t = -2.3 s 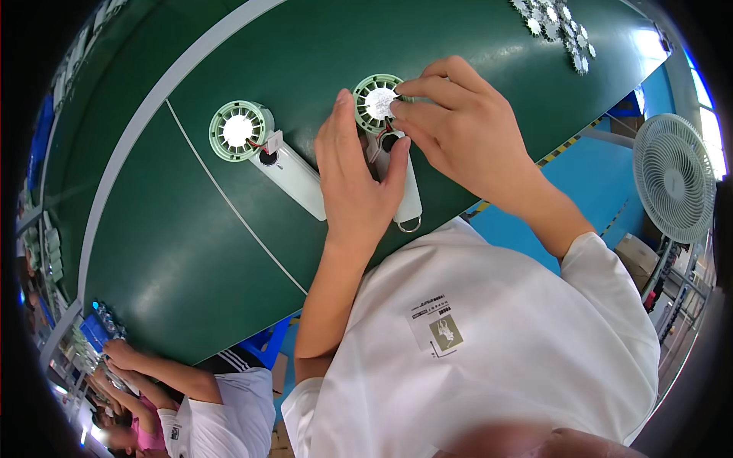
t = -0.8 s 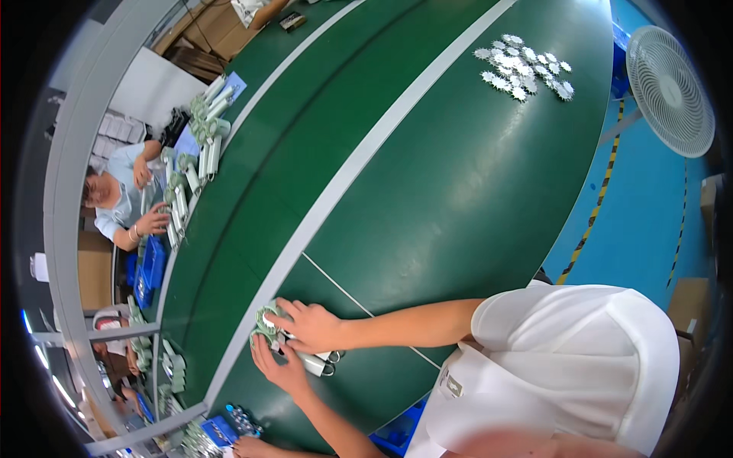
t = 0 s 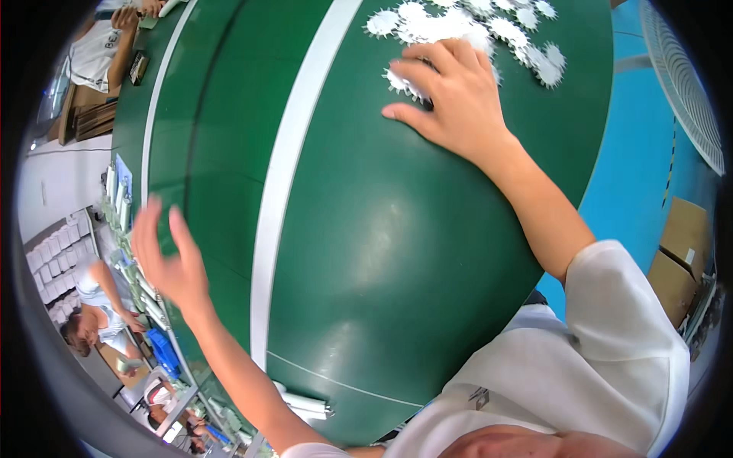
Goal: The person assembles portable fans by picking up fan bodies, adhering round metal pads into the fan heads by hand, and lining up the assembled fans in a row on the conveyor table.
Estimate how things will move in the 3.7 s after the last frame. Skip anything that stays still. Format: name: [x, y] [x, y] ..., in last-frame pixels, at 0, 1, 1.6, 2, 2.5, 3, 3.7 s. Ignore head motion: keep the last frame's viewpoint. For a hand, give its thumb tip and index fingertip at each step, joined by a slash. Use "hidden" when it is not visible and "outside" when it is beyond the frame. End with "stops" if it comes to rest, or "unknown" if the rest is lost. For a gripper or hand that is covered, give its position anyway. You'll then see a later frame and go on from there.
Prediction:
mint green handheld fan: hidden [155, 39] [421, 327] [426, 339] [426, 339] [426, 339] [431, 350]
round spiked metal pad: [405, 80] [405, 140] [353, 175] [357, 283] [368, 256] [384, 182] [434, 315]
left hand: [170, 216]/[157, 202] [158, 36]/[153, 48] [387, 364]/[398, 325] [441, 399]/[445, 399] [469, 350]/[466, 347] [448, 296]/[443, 294] [430, 342]/[402, 351]
right hand: [396, 102]/[398, 67] [403, 163]/[395, 127] [365, 187]/[346, 163] [371, 284]/[350, 288] [375, 263]/[345, 247] [362, 172]/[367, 188] [416, 318]/[396, 315]

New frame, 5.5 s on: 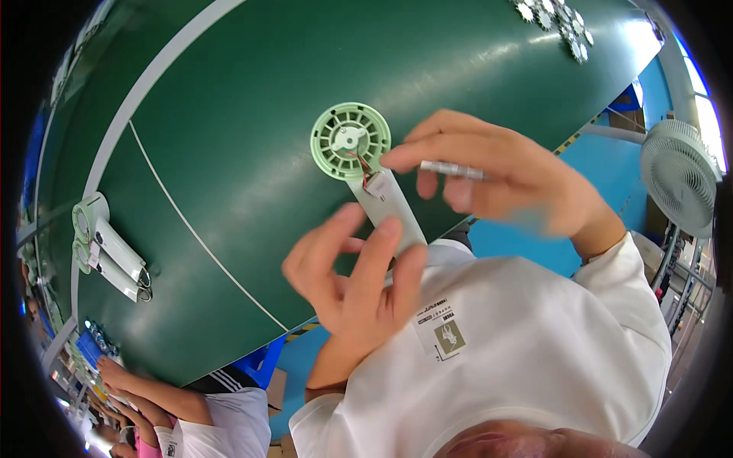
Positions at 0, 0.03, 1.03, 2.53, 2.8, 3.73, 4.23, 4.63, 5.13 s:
mint green handheld fan: [372, 180] [372, 180] [372, 180] [374, 181] [376, 179] [375, 181] [376, 178] [377, 181] [354, 179]
round spiked metal pad: [454, 171] [452, 195] [403, 210] [337, 148] [339, 149] [336, 156] [333, 154] [338, 156] [312, 145]
left hand: [413, 231]/[389, 207] [420, 254]/[396, 227] [394, 230]/[384, 205] [401, 171]/[312, 120] [399, 169]/[315, 118] [420, 190]/[312, 141] [414, 189]/[367, 164] [404, 189]/[379, 157] [385, 181]/[344, 150]
right hand: [441, 202]/[396, 169] [441, 216]/[392, 173] [442, 210]/[423, 188] [393, 144]/[373, 132] [395, 144]/[372, 137] [400, 145]/[373, 138] [390, 140]/[371, 132] [380, 130]/[363, 127] [371, 136]/[346, 104]

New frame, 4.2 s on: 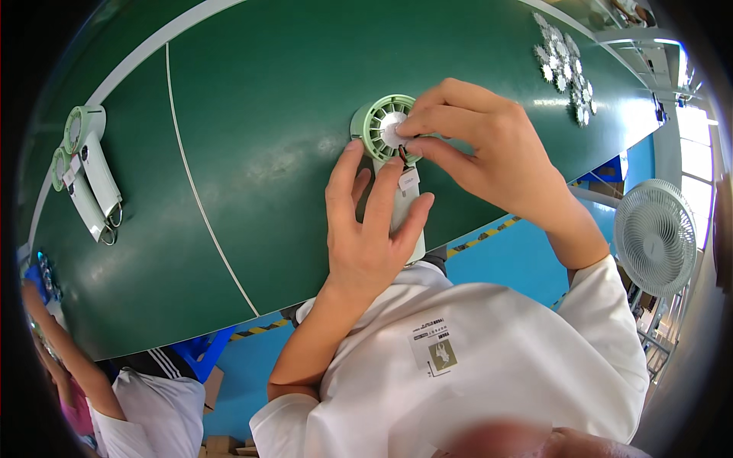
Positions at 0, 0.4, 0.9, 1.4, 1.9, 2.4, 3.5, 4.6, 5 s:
mint green handheld fan: [80, 197] [80, 197] [80, 197] [73, 177] [68, 203] [75, 211] stops
mint green handheld fan: [96, 167] [96, 167] [96, 167] [95, 151] [85, 184] stops
mint green handheld fan: [399, 175] [398, 178] [384, 168] [133, 130] [100, 156] stops
round spiked metal pad: [394, 129] [400, 130] [371, 119] [117, 86] [86, 117] stops
left hand: [423, 199]/[395, 160] [414, 196]/[408, 157] [400, 183]/[376, 141] [113, 151]/[82, 150] [84, 186]/[67, 184] [282, 7]/outside outside outside/[294, 7] outside/[287, 8]
right hand: [423, 143]/[412, 131] [419, 132]/[408, 123] [403, 137]/[392, 100] [134, 113]/[135, 76] [167, 128]/[162, 84] [372, 37]/[370, 28] [379, 46]/[377, 41] [519, 72]/[557, 65] [535, 69]/[553, 65]

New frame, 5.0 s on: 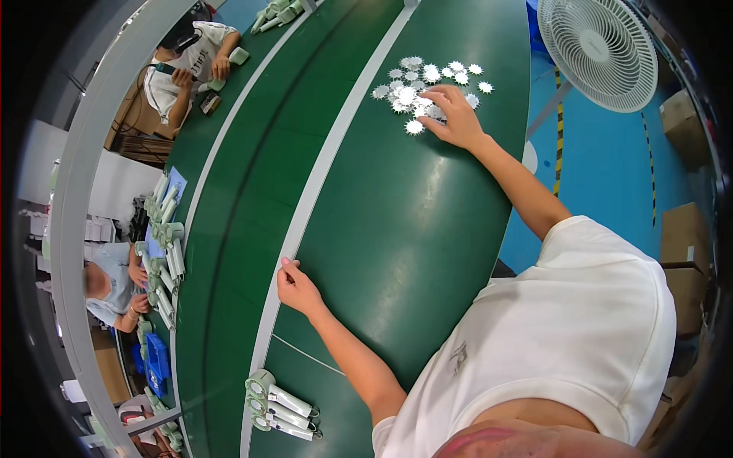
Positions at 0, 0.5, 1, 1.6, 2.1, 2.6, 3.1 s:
left hand: [283, 259]/[295, 264] [287, 255]/[298, 261] [286, 254]/[297, 260] [290, 252]/[300, 256] [288, 252]/[300, 257] [290, 247]/[301, 252] [295, 240]/[305, 251]
right hand: [422, 122]/[424, 100] [397, 110]/[401, 94] [409, 88]/[411, 86] [405, 91]/[416, 94] [403, 94]/[413, 95] [402, 91]/[412, 91] [406, 75]/[413, 69]

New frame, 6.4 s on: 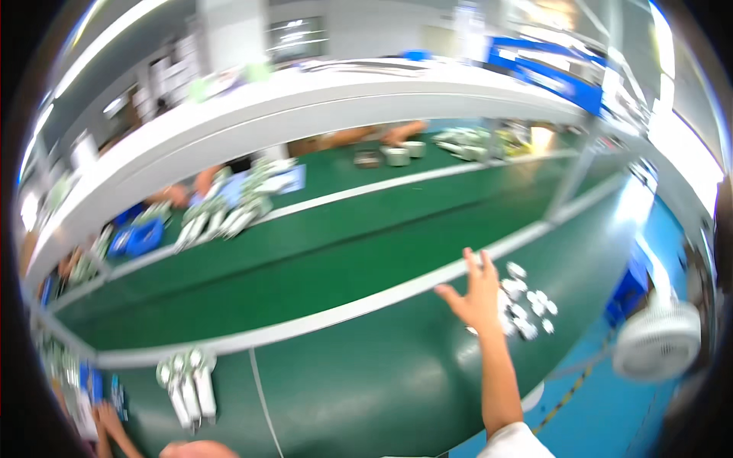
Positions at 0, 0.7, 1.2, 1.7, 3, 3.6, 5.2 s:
black smartphone: [384, 68] [384, 68] [384, 68] [384, 68] [387, 72] outside [356, 55]
left hand: [238, 443]/[225, 426] [306, 374]/[304, 367] [308, 373]/[306, 366] [300, 364]/[297, 359] [317, 357]/[314, 354] [312, 354]/[311, 351] [310, 358]/[310, 355]
right hand: [445, 288]/[472, 253] [488, 302]/[494, 299] [488, 303]/[494, 297] [482, 301]/[485, 298] [387, 75]/[415, 71] [387, 23]/outside [319, 9]/outside

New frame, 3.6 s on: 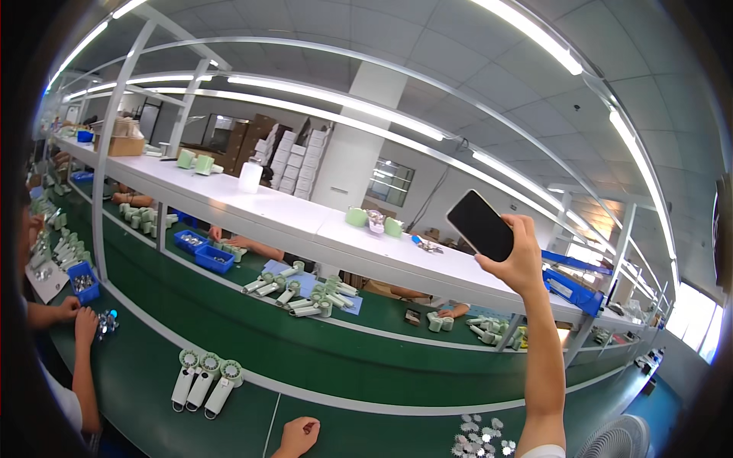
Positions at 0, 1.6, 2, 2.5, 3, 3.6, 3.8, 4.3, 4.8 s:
black smartphone: [481, 227] [468, 270] [468, 270] hidden hidden hidden hidden hidden hidden
left hand: [318, 425]/[317, 423] [316, 426]/[315, 425] [313, 427]/[312, 425] [324, 431]/[323, 429] [321, 430]/[321, 428] [317, 433]/[317, 431] [305, 437]/[304, 434] outside/[322, 441] outside
right hand: [484, 257]/[505, 219] [458, 231]/[472, 221] outside/[305, 454] outside/[282, 451] outside/[213, 450] outside [424, 441]/[407, 419] [433, 366]/[441, 357] [432, 343]/[440, 330]

